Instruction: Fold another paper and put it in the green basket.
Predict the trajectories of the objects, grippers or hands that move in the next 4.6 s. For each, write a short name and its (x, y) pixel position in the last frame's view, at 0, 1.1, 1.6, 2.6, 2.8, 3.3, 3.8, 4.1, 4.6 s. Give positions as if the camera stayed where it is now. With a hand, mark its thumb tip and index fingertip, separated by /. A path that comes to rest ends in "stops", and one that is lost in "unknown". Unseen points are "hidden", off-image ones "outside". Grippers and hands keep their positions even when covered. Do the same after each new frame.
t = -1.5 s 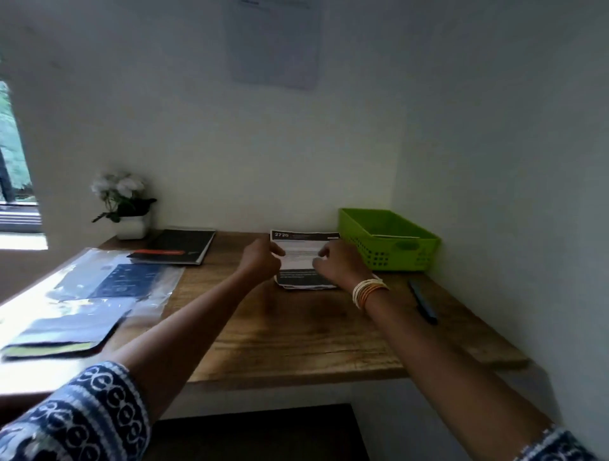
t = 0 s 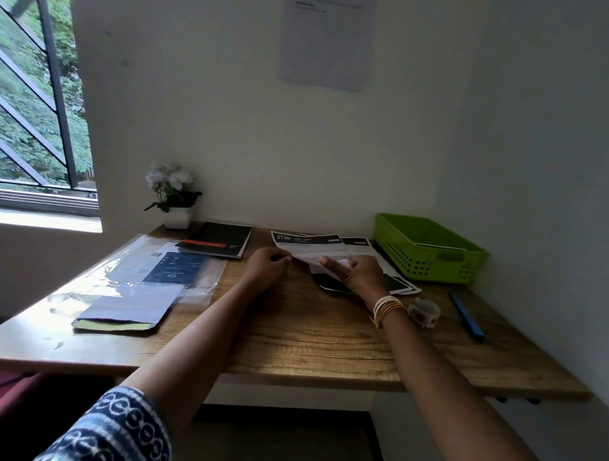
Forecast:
printed paper sheet: (325, 260) (315, 270) (321, 273) (313, 278) (310, 277) (318, 279) (311, 277) (305, 278) (311, 273)
left hand: (289, 257)/(286, 252) (261, 252)/(253, 254) (256, 267)/(255, 260) (284, 260)/(284, 256) (284, 257)/(276, 247) (285, 249)/(276, 237) (287, 269)/(293, 259) (289, 268)/(284, 252) (300, 259)/(299, 246)
right hand: (319, 256)/(347, 274) (336, 290)/(318, 279) (280, 289)/(276, 277) (312, 270)/(311, 259) (310, 269)/(308, 258) (303, 260)/(298, 271) (322, 274)/(324, 261) (313, 275)/(316, 266) (314, 245)/(308, 264)

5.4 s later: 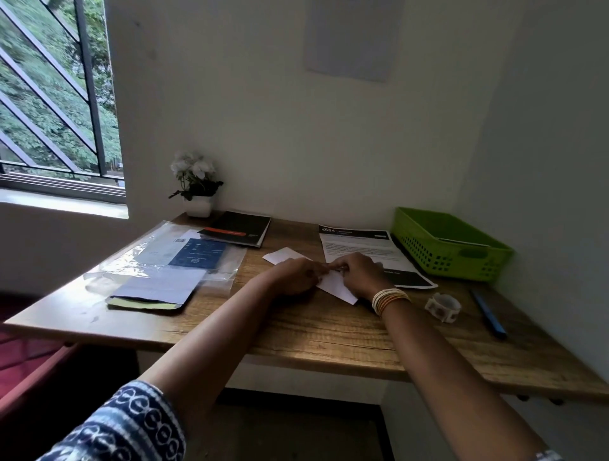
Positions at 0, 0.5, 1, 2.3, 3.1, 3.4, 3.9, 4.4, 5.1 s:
printed paper sheet: (316, 274) (314, 273) (317, 273) (322, 263) (326, 266) stops
white envelope: (162, 285) (162, 285) (162, 285) (162, 285) (162, 285) (162, 285) (160, 278) (155, 278) (160, 272)
left hand: (317, 276)/(327, 263) (300, 271)/(298, 252) (298, 271)/(295, 253) (284, 293)/(289, 285) (160, 304)/(145, 259) (142, 293)/(137, 258) (137, 289)/(135, 274) (127, 269)/(138, 262) (121, 271)/(136, 255)
right hand: (341, 269)/(328, 265) (326, 289)/(343, 272) (331, 290)/(349, 284) (293, 289)/(305, 277) (157, 310)/(174, 293) (168, 300)/(169, 296) (182, 276)/(179, 275) (167, 304)/(170, 301) (168, 290)/(166, 287)

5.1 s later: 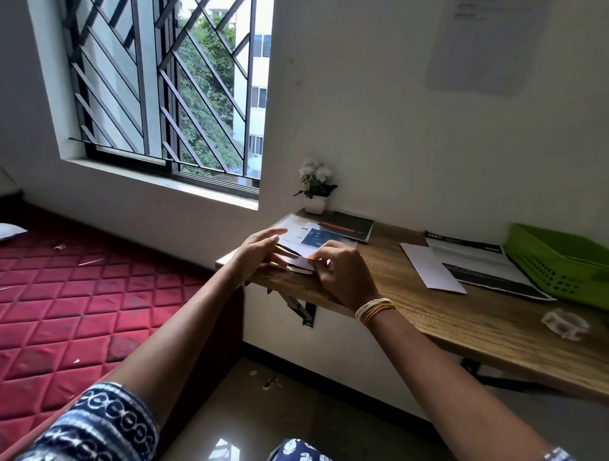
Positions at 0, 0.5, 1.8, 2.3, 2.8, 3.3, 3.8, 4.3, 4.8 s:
white envelope: (301, 247) (346, 223) (439, 217) (401, 231) (379, 238) (372, 236) (374, 240) (380, 236) (378, 235)
left hand: (281, 241)/(287, 232) (303, 257)/(303, 235) (396, 195)/(391, 198) (359, 216)/(357, 209) (388, 258)/(386, 250) (390, 262)/(385, 246) (385, 254)/(384, 258) (397, 250)/(388, 258) (392, 249)/(386, 248)
right hand: (312, 259)/(309, 257) (381, 209)/(385, 209) (523, 226)/(519, 219) (445, 267)/(444, 257) (411, 261)/(407, 246) (404, 262)/(396, 250) (391, 262)/(408, 248) (397, 255)/(414, 243) (394, 251)/(405, 245)

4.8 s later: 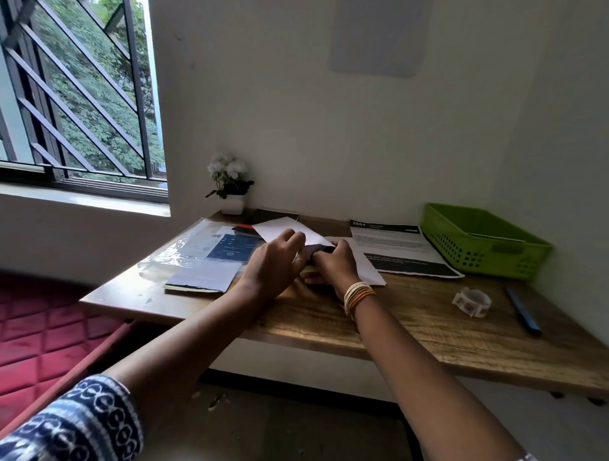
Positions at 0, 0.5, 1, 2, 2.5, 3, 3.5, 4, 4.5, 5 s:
printed paper sheet: (362, 261) (348, 256) (352, 252) (385, 261) (367, 261) (361, 275) (364, 281) (367, 273) (358, 268) hidden
white envelope: (293, 235) (290, 235) (289, 237) (291, 235) (284, 230) (278, 227) (309, 232) (319, 236) (322, 237) (336, 246)
left hand: (305, 250)/(299, 250) (299, 247)/(296, 249) (299, 247)/(295, 252) (312, 244)/(310, 251) (306, 241)/(306, 245) (299, 239)/(300, 242) (317, 246)/(319, 248) (325, 252)/(328, 251) (327, 250)/(330, 249) (341, 259)/(344, 255)
right hand: (310, 250)/(323, 242) (336, 262)/(375, 254) (328, 265)/(356, 254) (380, 263)/(392, 242) (357, 269)/(367, 243) (349, 277)/(349, 255) (352, 281)/(349, 263) (362, 255)/(361, 251) (353, 264)/(355, 255) (354, 264)/(366, 251)

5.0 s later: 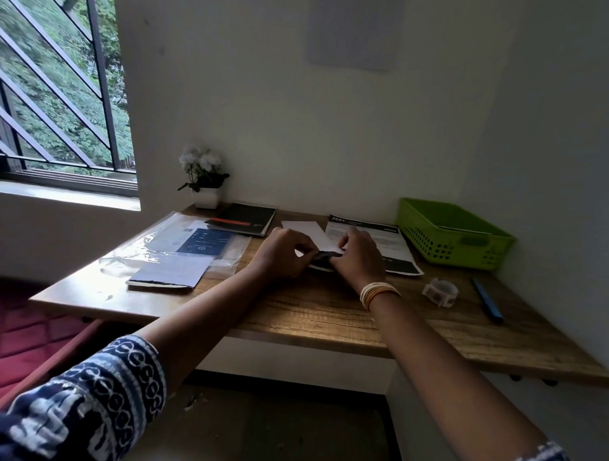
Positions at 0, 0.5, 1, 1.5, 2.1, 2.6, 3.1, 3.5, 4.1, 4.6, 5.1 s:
white envelope: (310, 239) (310, 237) (309, 240) (309, 241) (308, 244) (315, 245) (313, 242) (319, 235) (317, 200) (330, 246) (332, 267)
left hand: (315, 252)/(318, 248) (306, 248)/(310, 243) (311, 255)/(305, 256) (308, 264)/(312, 261) (299, 271)/(301, 264) (306, 268)/(301, 265) (322, 262)/(313, 258) (314, 253)/(308, 253) (257, 211)/(262, 211) (270, 239)/(263, 222) (290, 264)/(280, 261)
right hand: (328, 257)/(340, 243) (329, 266)/(323, 248) (327, 263)/(328, 261) (324, 263)/(323, 262) (338, 270)/(333, 273) (339, 259)/(340, 262) (343, 251)/(342, 252) (329, 242)/(328, 245) (350, 218)/(361, 221) (392, 252)/(393, 246) (387, 283)/(391, 273)

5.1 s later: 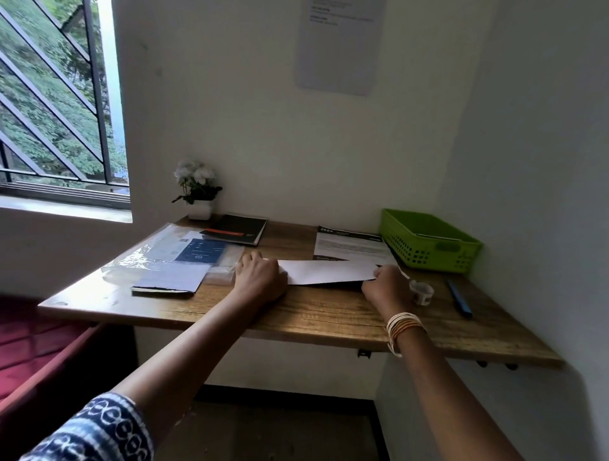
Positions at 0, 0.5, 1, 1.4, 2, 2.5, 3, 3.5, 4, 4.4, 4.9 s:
small roll of stickers: (422, 293) (394, 265) (370, 241) (342, 246) (342, 253) (414, 285) (413, 290) (413, 290) hidden hidden hidden
small pale sticker: hidden hidden hidden hidden (359, 249) (436, 249) (423, 251) (372, 254) (363, 263) (362, 268) (364, 267)
left hand: (283, 270)/(273, 267) (347, 280)/(346, 278) (353, 248)/(355, 251) (338, 239)/(342, 246) (343, 245)/(346, 251) (414, 276)/(414, 275) (368, 262)/(369, 261) (353, 265)/(353, 260) (352, 267)/(356, 260) (354, 267)/(362, 261) (356, 267)/(361, 263)
right hand: (372, 286)/(375, 277) (413, 285)/(421, 282) (371, 248)/(366, 250) (347, 249)/(348, 246) (363, 246)/(366, 244) (434, 248)/(441, 245) (420, 249)/(425, 253) (371, 257)/(375, 258) (370, 264)/(374, 265) unknown

